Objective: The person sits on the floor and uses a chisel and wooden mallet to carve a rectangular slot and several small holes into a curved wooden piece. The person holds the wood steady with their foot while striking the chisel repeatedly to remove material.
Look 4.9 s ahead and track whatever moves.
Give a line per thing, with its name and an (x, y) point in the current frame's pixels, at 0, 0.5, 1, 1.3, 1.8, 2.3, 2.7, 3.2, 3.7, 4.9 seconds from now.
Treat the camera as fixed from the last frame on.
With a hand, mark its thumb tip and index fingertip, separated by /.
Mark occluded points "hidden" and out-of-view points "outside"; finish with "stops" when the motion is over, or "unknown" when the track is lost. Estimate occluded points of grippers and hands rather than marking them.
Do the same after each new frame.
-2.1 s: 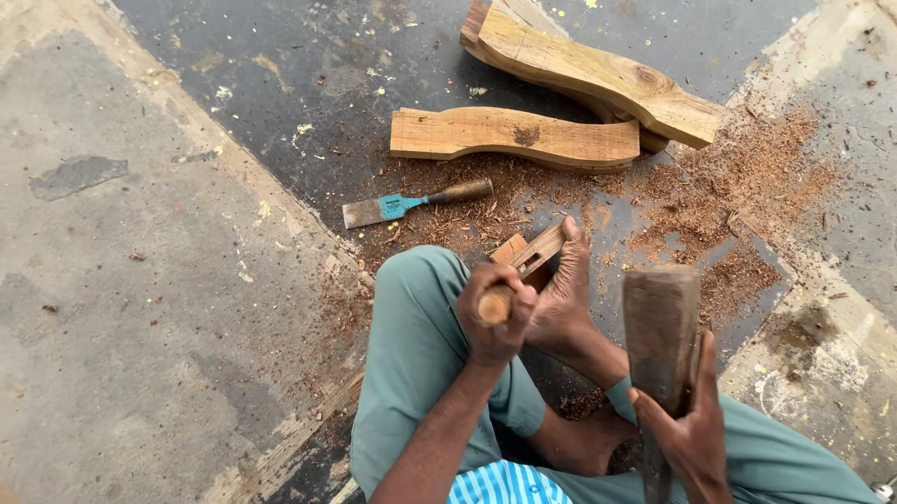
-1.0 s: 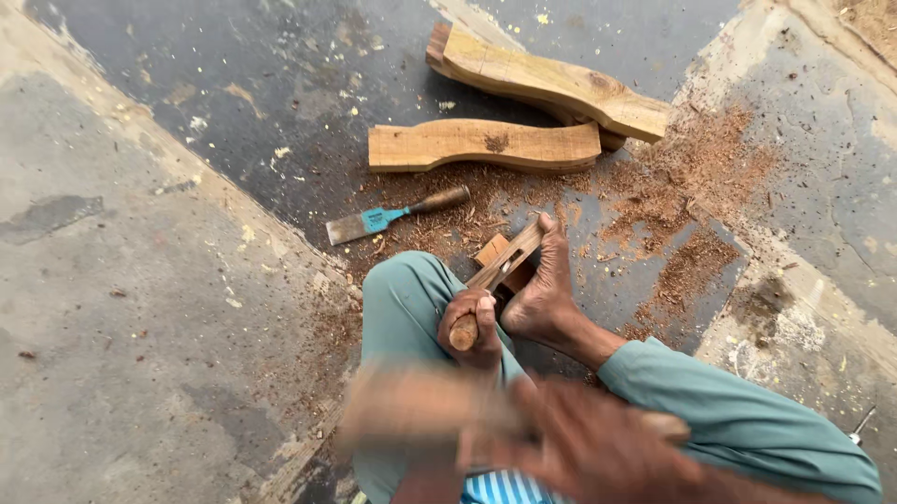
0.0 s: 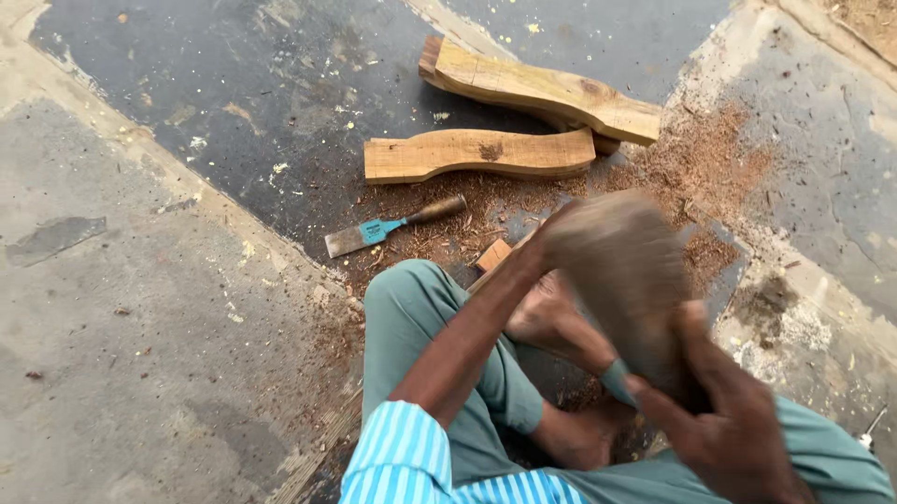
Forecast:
wooden mallet: (642, 308) (728, 361) (813, 360) (856, 279) (662, 306) (649, 336) (652, 337) (762, 301) (877, 371) (676, 348)
narrow chisel with wooden handle: (511, 272) (565, 214) (604, 237) (592, 234) (612, 209) (588, 203) (566, 199) (600, 222) (598, 219) (547, 208)
left hand: (637, 241)/(621, 231) (589, 227)/(579, 218) (617, 259)/(617, 245) (609, 253)/(608, 241) (622, 234)/(613, 229) (611, 208)/(611, 211) (608, 195)/(591, 198) (618, 240)/(606, 237) (610, 239)/(598, 234) (572, 223)/(561, 222)
right hand: (638, 396)/(685, 308) (677, 396)/(712, 370) (520, 306)/(535, 241) (639, 308)/(695, 223) (642, 314)/(684, 278) (633, 336)/(648, 311) (637, 337)/(657, 313) (703, 334)/(755, 283) (499, 296)/(515, 217) (661, 355)/(700, 327)

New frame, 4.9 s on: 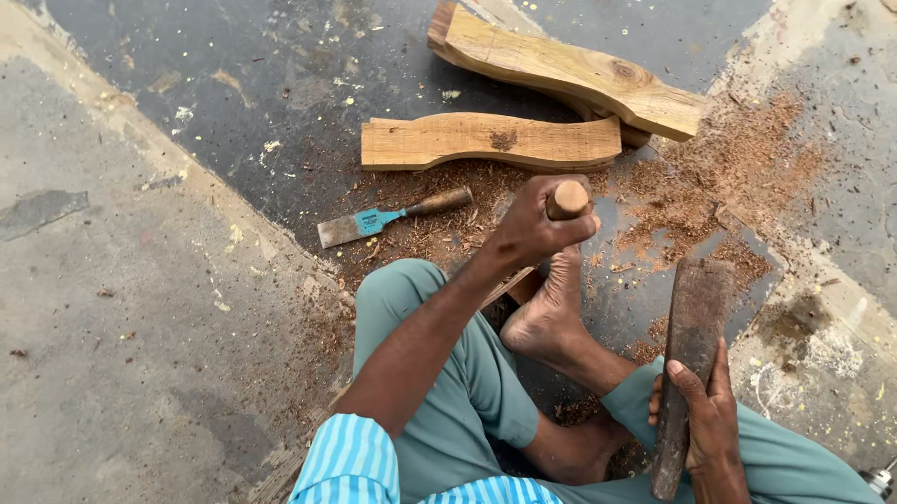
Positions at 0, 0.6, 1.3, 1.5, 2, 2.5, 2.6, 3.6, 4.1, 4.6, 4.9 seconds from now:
wooden mallet: (690, 361) (785, 342) outside (711, 287) (719, 315) (681, 345) (681, 356) (786, 326) (852, 338) (849, 349) (841, 227)
narrow chisel with wooden handle: (562, 206) (568, 258) (576, 224) (510, 283) (488, 307) (604, 201) (592, 190) (617, 211) (617, 213) (617, 207) (628, 190)
left hand: (589, 226)/(577, 221) (587, 267)/(578, 253) (597, 243)/(587, 235) (546, 301)/(541, 284) (563, 297)/(556, 274) (618, 215)/(609, 216) (602, 218)/(583, 219) (643, 230)/(635, 210) (637, 214)/(631, 216) (633, 230)/(628, 218) (634, 210)/(629, 204)
right hand: (673, 370)/(719, 340) (732, 379)/(813, 322) (511, 317)/(539, 227) (673, 337)/(759, 246) (690, 343)/(764, 265) (664, 363)/(708, 334) (662, 369)/(700, 339) (652, 295)/(710, 213) (503, 302)/(527, 252) (510, 300)/(527, 268) (705, 279)/(748, 235)

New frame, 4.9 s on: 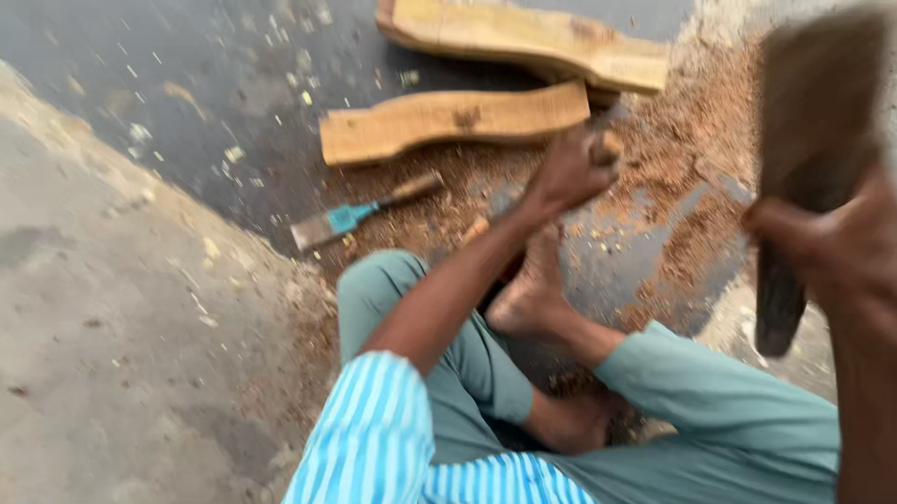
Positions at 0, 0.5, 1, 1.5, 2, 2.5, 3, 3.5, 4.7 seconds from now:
wooden mallet: (810, 168) (810, 249) (825, 281) (792, 145) (669, 322) (705, 315) (782, 210) (721, 219) (816, 296)
narrow chisel with wooden handle: (600, 153) (585, 188) (598, 167) (589, 167) (567, 141) (573, 227) (556, 221) (560, 201) (477, 270)
left hand: (607, 172)/(602, 166) (605, 197)/(596, 184) (615, 173)/(606, 168) (597, 191)/(584, 188) (569, 155)/(574, 158) (597, 231)/(587, 216) (605, 222)/(590, 212) (598, 199)/(588, 196) (546, 275)/(539, 261)
right hand: (680, 236)/(718, 187) (491, 281)/(504, 222) (481, 283)/(494, 181) (683, 218)/(764, 96) (644, 327)/(655, 309) (668, 332)/(691, 308) (677, 267)/(733, 184) (673, 248)/(739, 150) (717, 256)/(706, 254)

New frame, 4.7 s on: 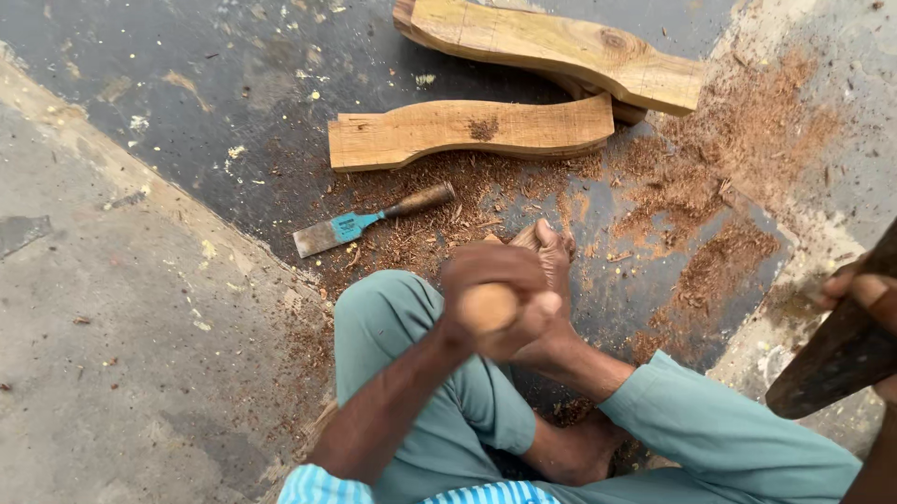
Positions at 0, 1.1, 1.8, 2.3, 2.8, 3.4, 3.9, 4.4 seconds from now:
wooden mallet: (845, 343) (719, 235) (870, 286) (882, 294) (871, 312) (693, 217) (699, 336) (701, 330)
narrow chisel with wooden handle: (491, 304) (596, 205) (618, 191) (617, 186) (590, 187) (590, 200) (620, 178) (578, 176)
left hand: (565, 315)/(559, 299) (621, 220)/(620, 198) (627, 214)/(617, 207) (628, 208)/(614, 209) (612, 200)/(602, 196) (598, 229)/(587, 225) (626, 197)/(614, 201) (588, 204)/(576, 200)
right hand: (741, 291)/(728, 286) (692, 283)/(764, 176) (649, 275)/(721, 161) (610, 281)/(660, 197) (535, 290)/(563, 226) (683, 283)/(728, 199) (682, 332)/(690, 318) (685, 333)/(687, 330)

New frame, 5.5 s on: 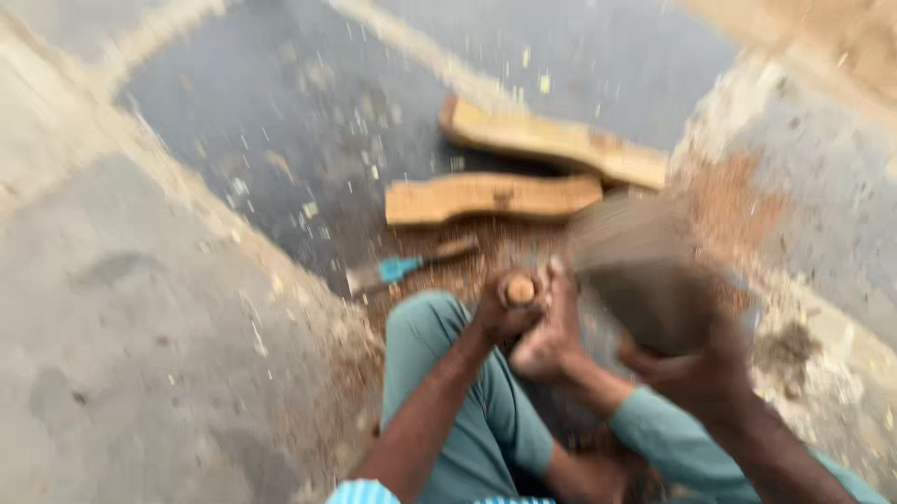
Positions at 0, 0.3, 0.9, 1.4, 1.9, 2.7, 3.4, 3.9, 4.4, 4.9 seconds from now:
wooden mallet: (656, 294) (677, 233) (674, 319) (673, 368) (683, 372) (716, 251) (675, 290) (672, 380) (684, 383) (684, 406)
narrow chisel with wooden handle: (519, 291) (521, 292) (496, 328) (471, 363) (498, 299) (576, 243) (603, 225) (449, 252) (479, 279) (479, 279)
wide chisel with blue blade: (413, 263) (413, 263) (413, 263) (413, 263) (413, 263) (413, 263) (413, 263) (413, 263) (412, 267) (549, 255)
left hand: (547, 305)/(541, 292) (550, 292)/(542, 286) (587, 266)/(581, 224) (491, 380)/(506, 368) (533, 349)/(559, 344) (599, 262)/(583, 261) (608, 250)/(599, 260) (540, 255)/(520, 255) (446, 270)/(450, 252) (531, 269)/(520, 254)
right hand: (635, 342)/(665, 293) (526, 326)/(550, 259) unknown

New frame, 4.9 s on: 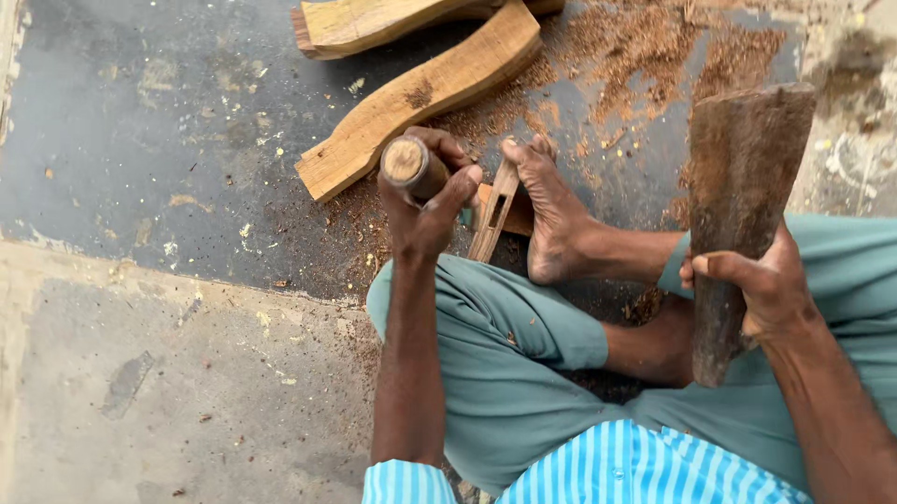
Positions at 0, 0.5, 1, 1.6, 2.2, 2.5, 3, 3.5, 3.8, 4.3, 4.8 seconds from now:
wooden mallet: (736, 217) (725, 286) (706, 297) (705, 282) (582, 214) (572, 196) (562, 183) (641, 188) (703, 200) (664, 216) (581, 196)
wide chisel with blue blade: (437, 189) (472, 206) (517, 192) (530, 213) hidden hidden hidden (451, 247) (473, 212) (492, 219) hidden
left hand: (476, 171)/(455, 160) (459, 193)/(437, 185) (485, 150)/(453, 125) (494, 173)/(469, 168) (514, 209)/(506, 184) (498, 208)/(488, 178) (494, 191)/(483, 176) (474, 213)/(461, 209) (500, 185)/(478, 186) (490, 200)/(474, 196) (503, 197)/(493, 192)
right hand: (703, 262)/(711, 215) (675, 363)/(689, 294) (673, 384)/(689, 305) (673, 382)/(718, 260) (628, 291)/(634, 186) (603, 270)/(590, 156) (581, 288)/(565, 146) (659, 290)/(723, 127) (696, 294)/(805, 149) (690, 320)/(782, 181) (623, 277)/(620, 176)

